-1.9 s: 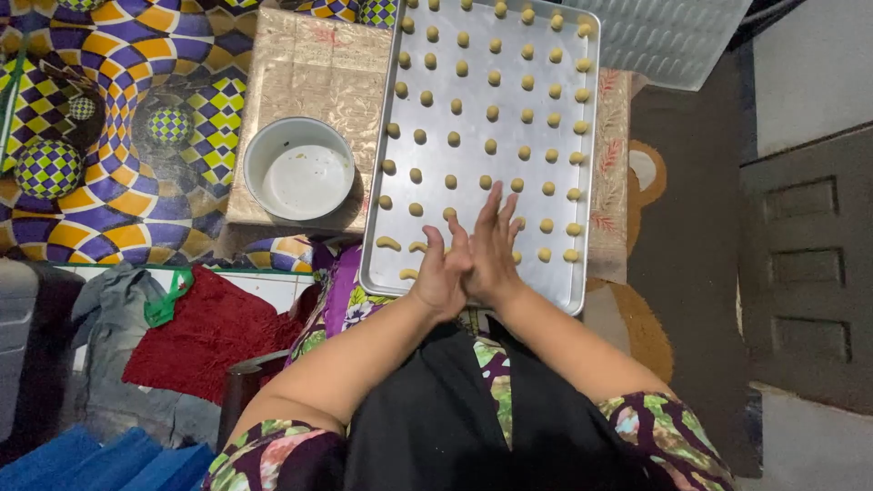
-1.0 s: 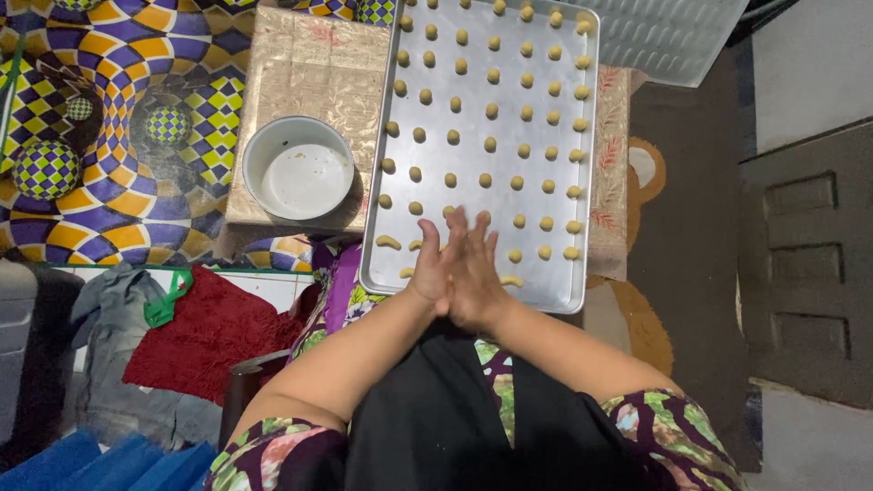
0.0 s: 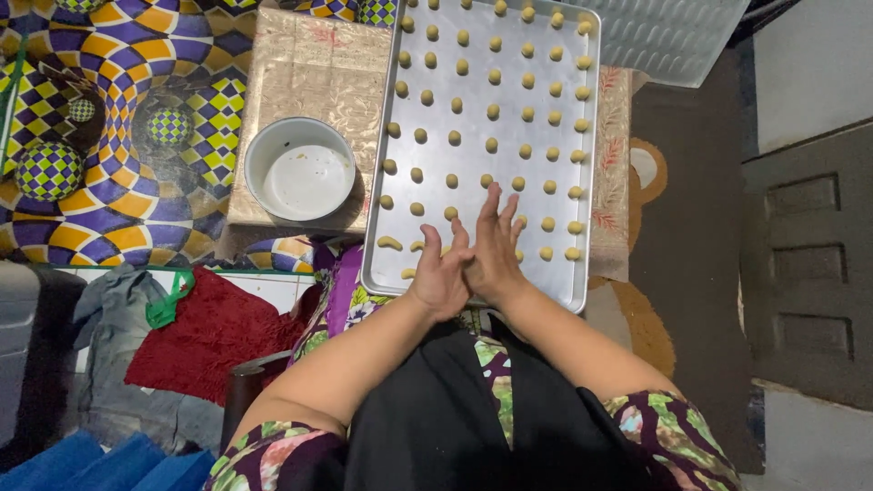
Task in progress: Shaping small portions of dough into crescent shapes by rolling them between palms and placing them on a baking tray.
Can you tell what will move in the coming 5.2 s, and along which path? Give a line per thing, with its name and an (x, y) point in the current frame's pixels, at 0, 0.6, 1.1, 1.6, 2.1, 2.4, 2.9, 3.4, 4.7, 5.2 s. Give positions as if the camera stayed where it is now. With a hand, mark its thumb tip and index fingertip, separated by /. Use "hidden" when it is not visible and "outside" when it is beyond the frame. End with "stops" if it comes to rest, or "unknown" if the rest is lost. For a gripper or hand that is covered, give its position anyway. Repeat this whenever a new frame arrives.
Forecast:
yellow dough piece: (458, 265) (460, 257) (476, 257) (488, 257) (498, 256) (489, 257) (489, 257) (496, 258) (496, 258) hidden
yellow dough piece: (518, 255) (518, 255) (518, 255) (518, 255) hidden hidden hidden hidden hidden (463, 270)
left hand: (411, 226)/(466, 211) (409, 220)/(460, 212) (472, 228)/(462, 210) (457, 224)/(446, 216) (391, 223)/(386, 217) (376, 236)/(361, 218) (389, 245)/(369, 221) (387, 247)/(369, 223) (416, 206)/(475, 213) (421, 205)/(482, 214)
right hand: (462, 254)/(497, 188) (451, 277)/(465, 238) (465, 270)/(460, 272) (470, 265)/(464, 255) (500, 262)/(502, 254) (490, 265)/(491, 257) (489, 267)/(492, 257) (499, 273)/(509, 260) (439, 323)/(442, 240) (456, 270)/(474, 202)

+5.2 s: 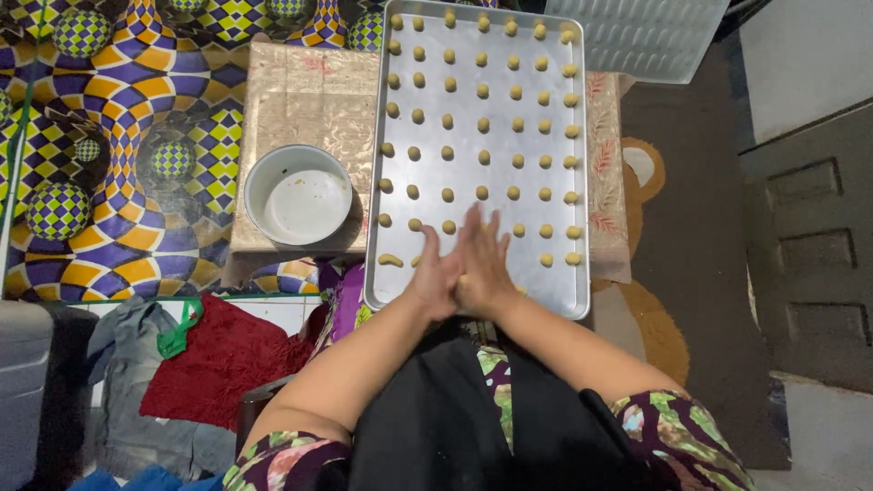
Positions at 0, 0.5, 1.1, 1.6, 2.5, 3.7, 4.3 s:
left hand: (416, 217)/(478, 221) (459, 216)/(503, 225) (406, 213)/(472, 207) (433, 227)/(486, 248) (433, 208)/(489, 222) (423, 229)/(467, 221) (413, 228)/(470, 212)
right hand: (456, 278)/(470, 211) (430, 266)/(466, 212) (438, 287)/(472, 212) (437, 266)/(487, 200) (439, 271)/(462, 212) (449, 258)/(483, 201) (440, 280)/(456, 221)

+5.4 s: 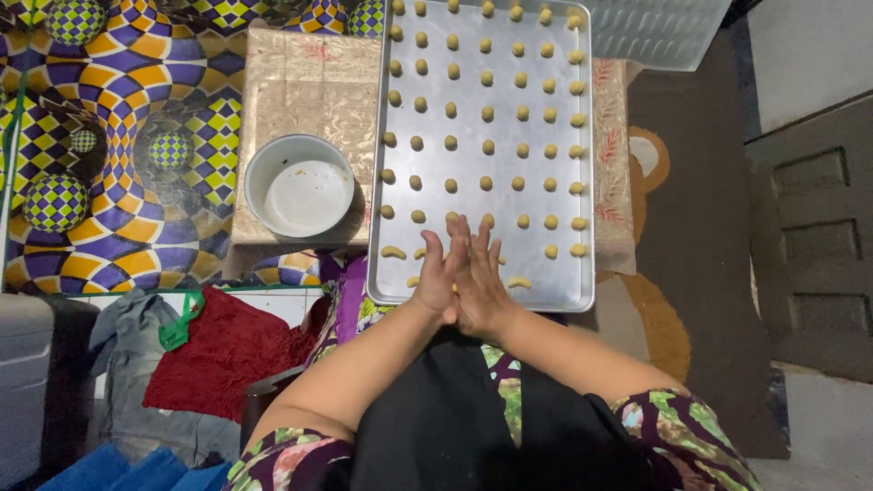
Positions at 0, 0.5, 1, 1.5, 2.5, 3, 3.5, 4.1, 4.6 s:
yellow dough piece: (454, 288) (460, 282) (466, 278) (473, 272) (524, 255) (521, 266) stops
left hand: (417, 223)/(462, 212) (420, 227)/(473, 218) (416, 220)/(492, 211) (425, 231)/(460, 222) (427, 244)/(411, 223) (395, 257)/(377, 230) (397, 257)/(382, 232) stops
right hand: (443, 323)/(457, 229) (460, 292)/(478, 207) (448, 268)/(490, 201) (467, 283)/(465, 268) (517, 265)/(518, 253) (517, 275)/(518, 265) (518, 278)/(521, 264) (486, 275)/(489, 266) (546, 262)/(547, 252)

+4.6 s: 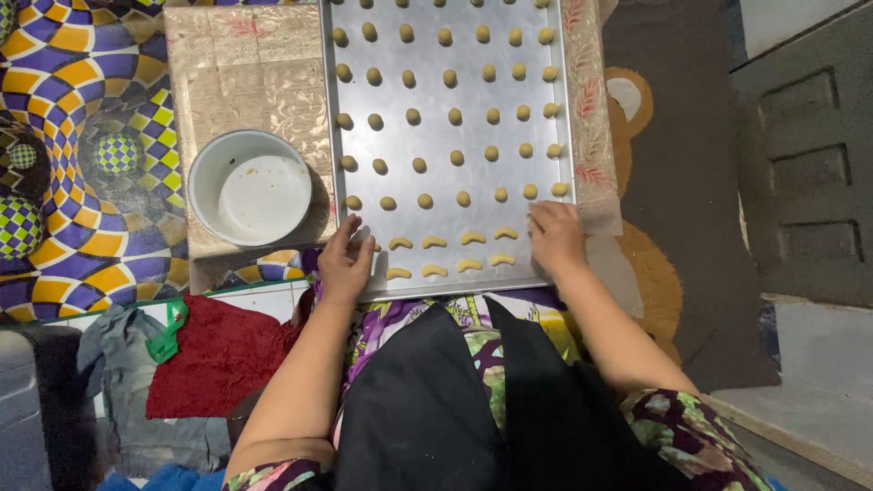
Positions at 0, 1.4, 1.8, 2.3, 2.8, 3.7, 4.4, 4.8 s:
left hand: (372, 239)/(354, 217) (375, 194)/(453, 204) (374, 196)/(423, 196) (371, 216)/(445, 206) (357, 307)/(388, 218) (372, 218)/(438, 209) (383, 342)/(380, 240) (330, 252)/(409, 242)
right hand: (529, 221)/(530, 210) (404, 336)/(391, 243) (403, 318)/(400, 229) (396, 266)/(423, 173) (377, 327)/(389, 221) (403, 351)/(404, 247) (381, 309)/(399, 215) (349, 374)/(345, 267)

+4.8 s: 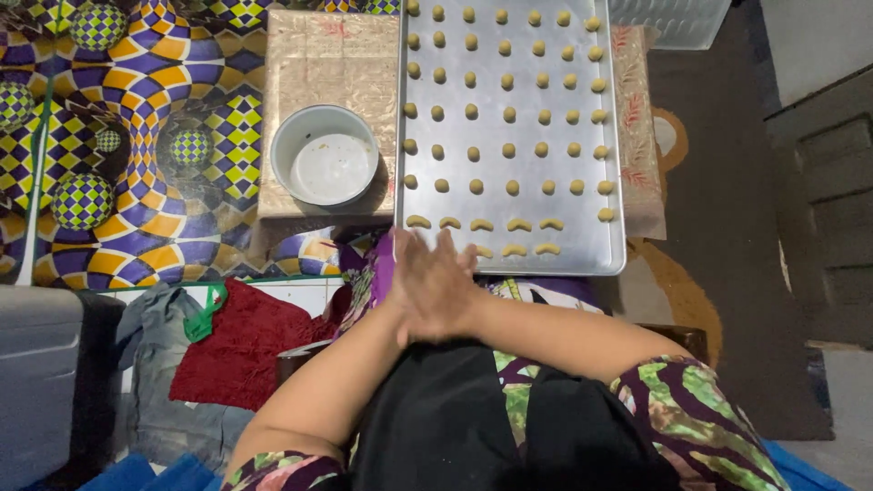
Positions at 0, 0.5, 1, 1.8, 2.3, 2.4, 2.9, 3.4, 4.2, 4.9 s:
left hand: (384, 233)/(455, 232) (352, 219)/(418, 215) (360, 222)/(444, 221) (355, 219)/(429, 204) (389, 232)/(462, 228) (412, 310)/(408, 226) (372, 228)/(412, 235) (374, 248)/(435, 220) (373, 242)/(436, 212) (378, 224)/(441, 193)
right hand: (392, 345)/(402, 240) (400, 343)/(395, 243) (411, 261)/(436, 193) (413, 273)/(421, 208) (413, 265)/(442, 186) (404, 300)/(421, 210) (402, 345)/(399, 245) (408, 274)/(414, 217) (431, 259)/(461, 176) (414, 299)/(436, 206)

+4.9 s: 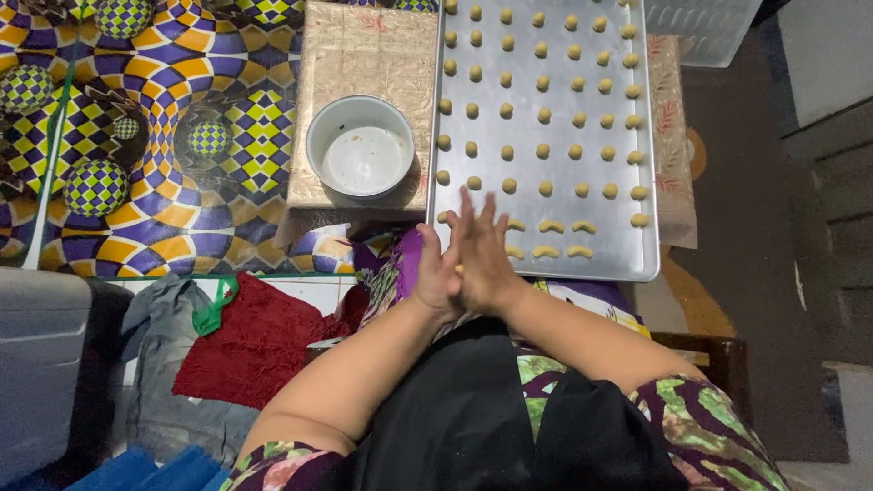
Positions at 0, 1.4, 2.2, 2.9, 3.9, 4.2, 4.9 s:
yellow dough piece: (458, 270) hidden (622, 237) (611, 230) (616, 223) stops
yellow dough piece: (640, 220) (640, 220) (640, 220) hidden (629, 226) (590, 224) hidden
left hand: (411, 213)/(472, 188) (460, 237)/(458, 222) (453, 225)/(457, 222) (459, 227)/(461, 225) (457, 229)/(457, 226) (436, 218)/(452, 222) (393, 205)/(447, 215)
right hand: (442, 291)/(469, 200) (464, 279)/(462, 277) (608, 244)/(612, 232) (598, 240)/(601, 226) (622, 238)/(614, 225) (570, 233)/(579, 219) (421, 292)/(420, 227)

